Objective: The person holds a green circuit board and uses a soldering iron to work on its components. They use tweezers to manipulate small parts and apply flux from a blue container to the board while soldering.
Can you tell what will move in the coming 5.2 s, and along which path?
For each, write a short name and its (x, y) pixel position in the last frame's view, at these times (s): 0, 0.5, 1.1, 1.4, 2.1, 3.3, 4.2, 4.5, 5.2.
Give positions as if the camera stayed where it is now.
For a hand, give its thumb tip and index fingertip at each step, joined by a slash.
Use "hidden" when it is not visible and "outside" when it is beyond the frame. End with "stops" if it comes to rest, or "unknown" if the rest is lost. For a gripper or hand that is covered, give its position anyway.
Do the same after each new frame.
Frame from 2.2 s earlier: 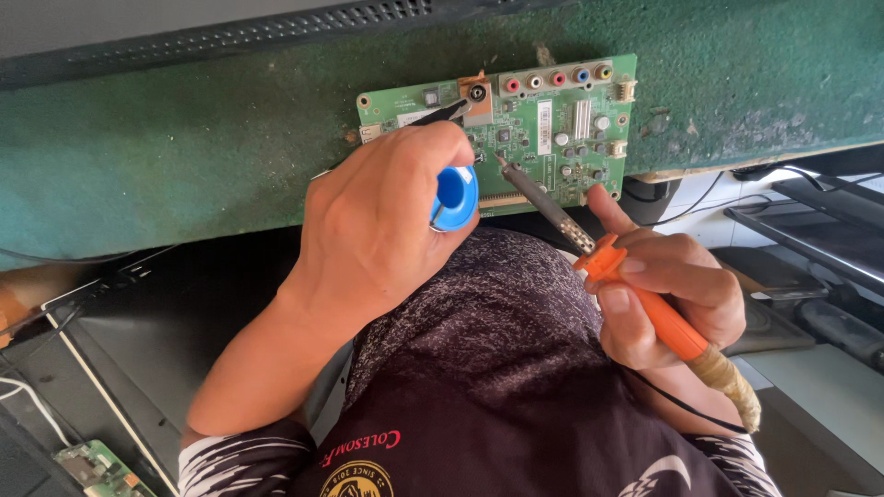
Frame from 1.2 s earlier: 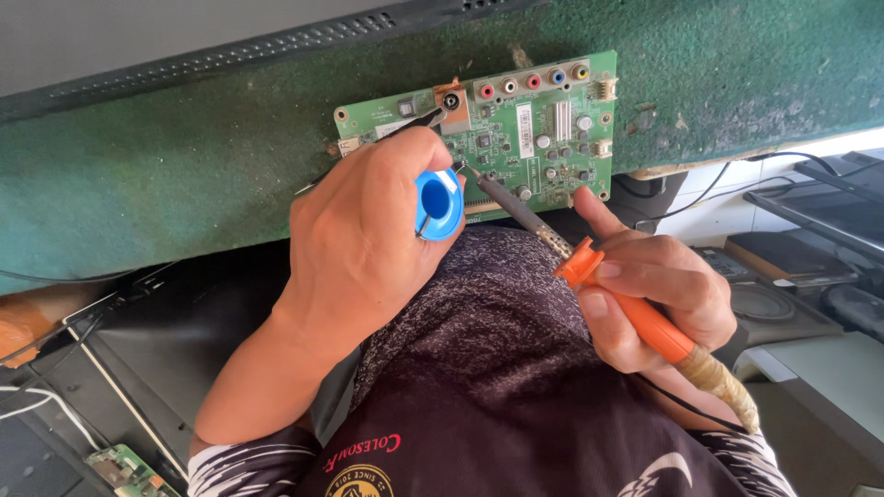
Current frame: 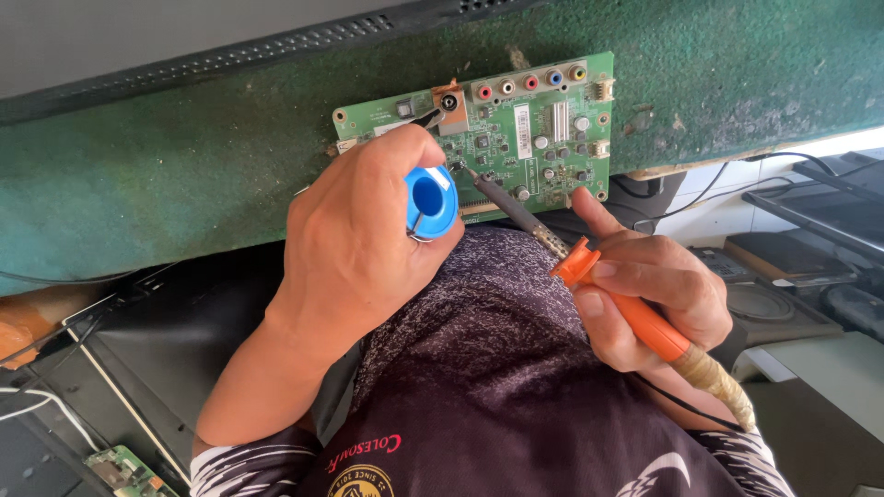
blue solder wire spool: (430, 202) (432, 202) (436, 201) (441, 202) (432, 202) (452, 299) (361, 225) (384, 206) (395, 200)
orange-handled soldering iron: (583, 266) (583, 267) (581, 267) (582, 267) (582, 268) (623, 269) (601, 272) (589, 274) (578, 274)
left hand: (439, 203)/(429, 162) (433, 199)/(429, 165) (440, 204)/(434, 164) (438, 192)/(440, 164) (435, 196)/(428, 166) (512, 315)/(459, 268) (441, 224)/(352, 200) (447, 198)/(367, 181) (450, 194)/(378, 178)
right hand: (591, 300)/(606, 282) (591, 304)/(605, 284) (590, 306)/(605, 288) (592, 305)/(605, 286) (590, 305)/(605, 284) (605, 328)/(612, 326) (631, 338)/(617, 316) (609, 317)/(613, 300) (590, 310)/(596, 297)

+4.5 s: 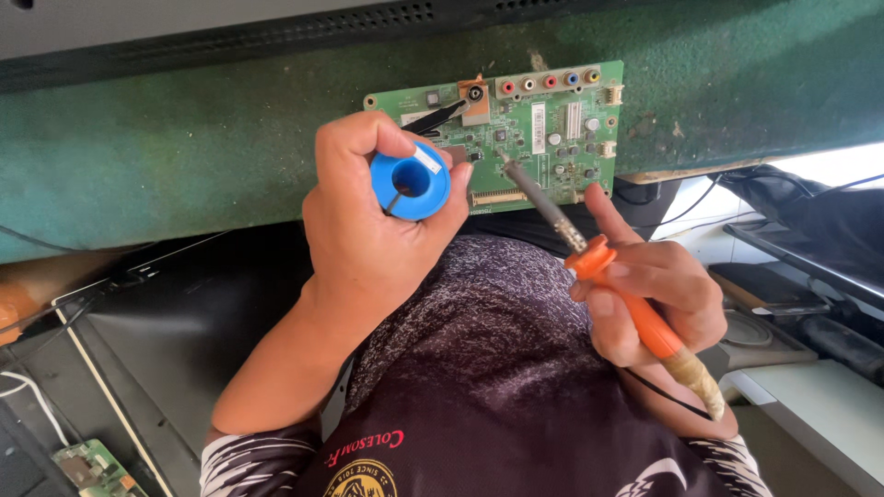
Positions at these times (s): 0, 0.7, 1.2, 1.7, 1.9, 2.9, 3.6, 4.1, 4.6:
blue solder wire spool: (410, 181) (420, 178) (422, 180) (421, 179) (420, 179) (421, 180) (263, 209) (182, 161) (189, 158)
orange-handled soldering iron: (595, 261) (584, 261) (582, 260) (580, 260) (586, 262) (594, 263) (599, 265) outside hidden
left hand: (468, 180)/(400, 153) (469, 180)/(408, 153) (471, 182)/(413, 156) (467, 179)/(411, 156) (466, 177)/(409, 154) (467, 179)/(411, 156) (337, 169)/(242, 183) (237, 133)/(166, 131) (216, 127)/(167, 125)
right hand: (613, 301)/(617, 285) (594, 295)/(601, 283) (592, 298)/(598, 278) (588, 298)/(597, 282) (596, 297)/(603, 283) (609, 301)/(617, 287) (623, 303)/(618, 286) (874, 329)/outside unknown

